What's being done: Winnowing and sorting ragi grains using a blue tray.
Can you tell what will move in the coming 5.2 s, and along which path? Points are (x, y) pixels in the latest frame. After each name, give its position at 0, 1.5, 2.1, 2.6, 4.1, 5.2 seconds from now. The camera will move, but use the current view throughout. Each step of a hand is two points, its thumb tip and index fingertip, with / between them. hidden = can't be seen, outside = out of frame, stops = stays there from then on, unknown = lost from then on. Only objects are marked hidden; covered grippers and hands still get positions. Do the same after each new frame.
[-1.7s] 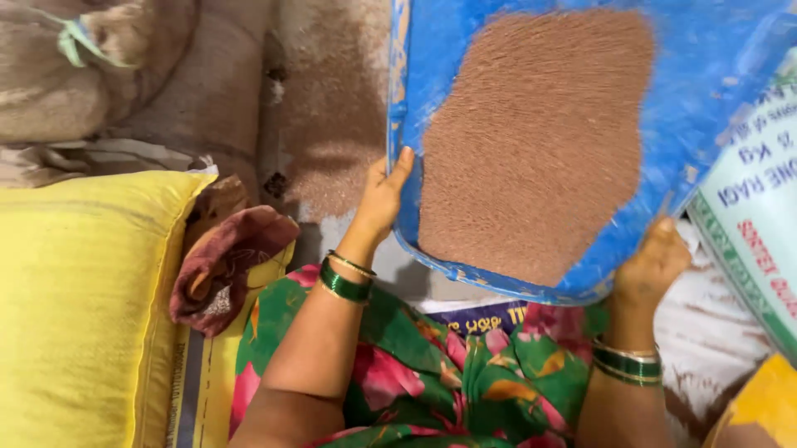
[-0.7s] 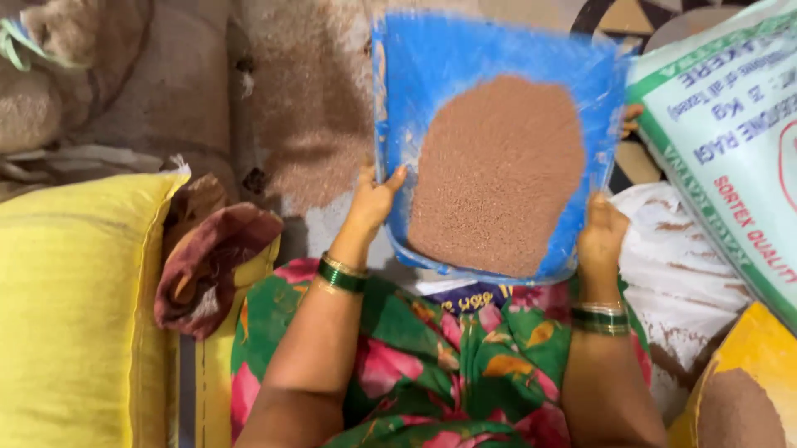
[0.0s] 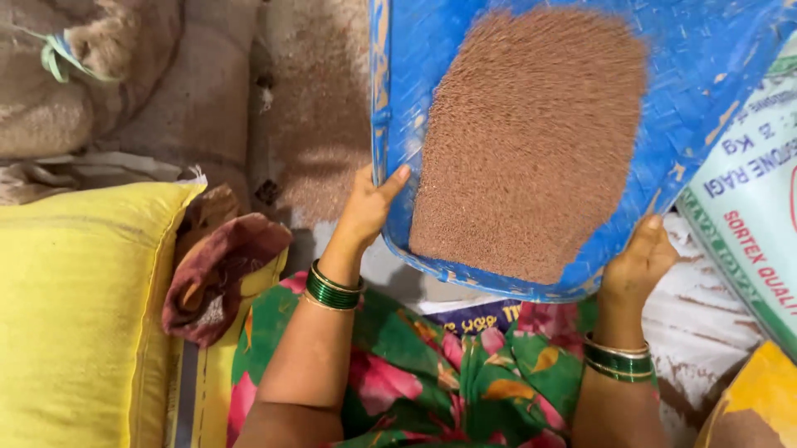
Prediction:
blue winnowing tray: (545, 131) (486, 195) (496, 180) (480, 195) (514, 161) (523, 153)
left hand: (406, 177)/(409, 172) (410, 207)/(408, 201) (400, 182)/(413, 187) (398, 203)/(400, 204) (411, 196)/(411, 185) (419, 187)/(413, 177)
right hand: (587, 208)/(579, 232) (579, 233)/(571, 257) (575, 229)/(568, 247) (580, 232)/(566, 253) (612, 218)/(594, 241) (617, 230)/(595, 244)

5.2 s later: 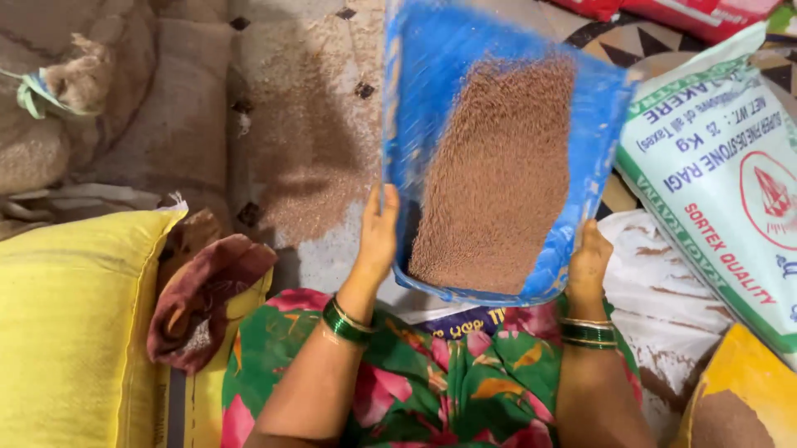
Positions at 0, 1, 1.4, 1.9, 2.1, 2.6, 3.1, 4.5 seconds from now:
blue winnowing tray: (498, 156) (516, 142) (465, 212) (468, 213) (494, 163) (477, 200) (475, 221) (505, 154)
left hand: (400, 194)/(395, 185) (397, 191)/(398, 183) (391, 226)/(389, 223) (392, 229)/(389, 222) (396, 201)/(394, 187) (402, 221)/(401, 214) (390, 206)/(410, 213) (397, 201)/(398, 189)
right hand: (594, 223)/(574, 239) (566, 221)/(559, 245) (559, 234)/(553, 260) (558, 232)/(553, 257) (593, 222)/(580, 247) (574, 231)/(563, 254) (571, 235)/(566, 256) (602, 216)/(590, 245)

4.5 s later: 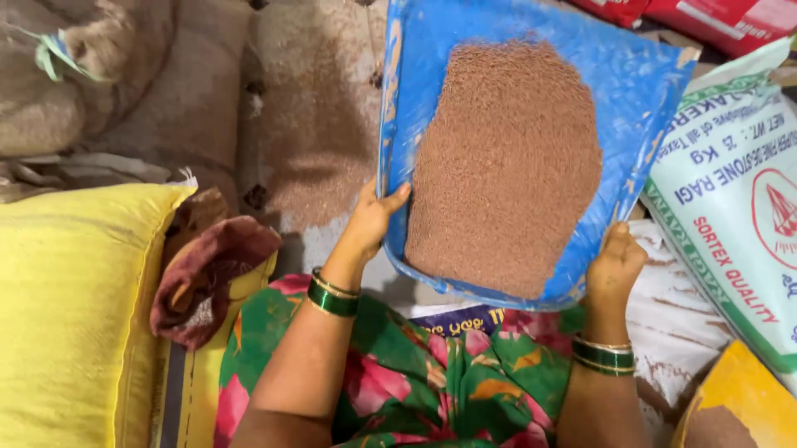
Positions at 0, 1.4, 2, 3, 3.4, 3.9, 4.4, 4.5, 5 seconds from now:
blue winnowing tray: (521, 152) (512, 296) (513, 298) (522, 312) (519, 310) (516, 305) (519, 293) (517, 291) (526, 292)
left hand: (408, 192)/(410, 181) (431, 261)/(433, 238) (436, 259)/(437, 239) (437, 251)/(436, 250) (435, 250)/(436, 247) (435, 251)/(437, 238) (438, 245)/(441, 225) (436, 240)/(439, 224) (435, 232)/(437, 227)
right hand: (613, 221)/(598, 250) (568, 281)/(566, 253) (495, 220)/(480, 211) (472, 363)/(464, 349) (508, 293)/(510, 289) (505, 303)/(504, 295) (530, 276)/(516, 240) (496, 302)/(475, 263) (473, 391)/(431, 352)

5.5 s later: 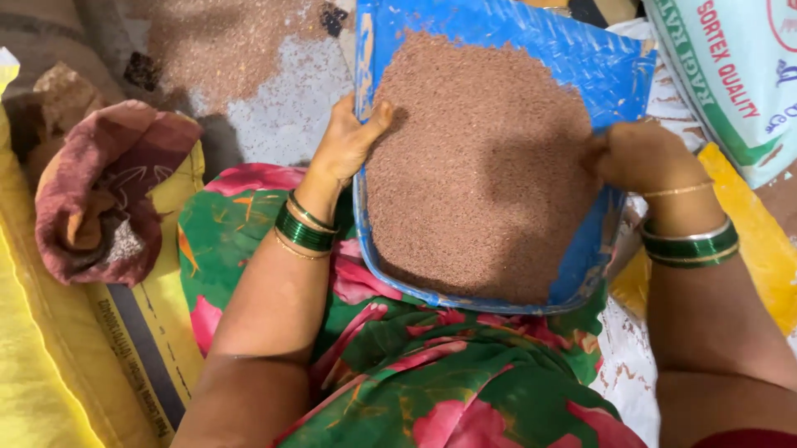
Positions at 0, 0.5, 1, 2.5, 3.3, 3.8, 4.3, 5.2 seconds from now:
left hand: (393, 105)/(392, 101) (367, 85)/(385, 94) (378, 88)/(389, 103) (386, 105)/(386, 90) (390, 93)/(392, 100) (391, 97)/(395, 100) (388, 101)/(388, 97) (400, 94)/(399, 82)
right hand: (586, 161)/(576, 159) (497, 166)/(473, 169) (468, 132)/(454, 125) (572, 136)/(564, 118) (532, 250)/(532, 248) (454, 277)/(419, 253) (527, 145)/(527, 104) (536, 272)/(512, 263)

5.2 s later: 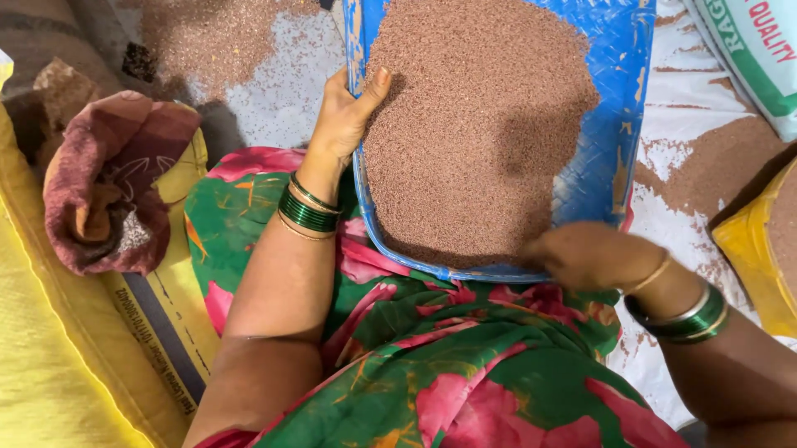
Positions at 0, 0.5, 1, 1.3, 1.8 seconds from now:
left hand: (387, 74)/(387, 61) (372, 72)/(375, 83) (393, 84)/(390, 61) (396, 87)/(389, 56) (399, 85)/(391, 51)
right hand: (543, 253)/(518, 245) (453, 209)/(420, 170) (458, 107)/(451, 57) (557, 110)/(554, 84) (467, 203)/(431, 171)

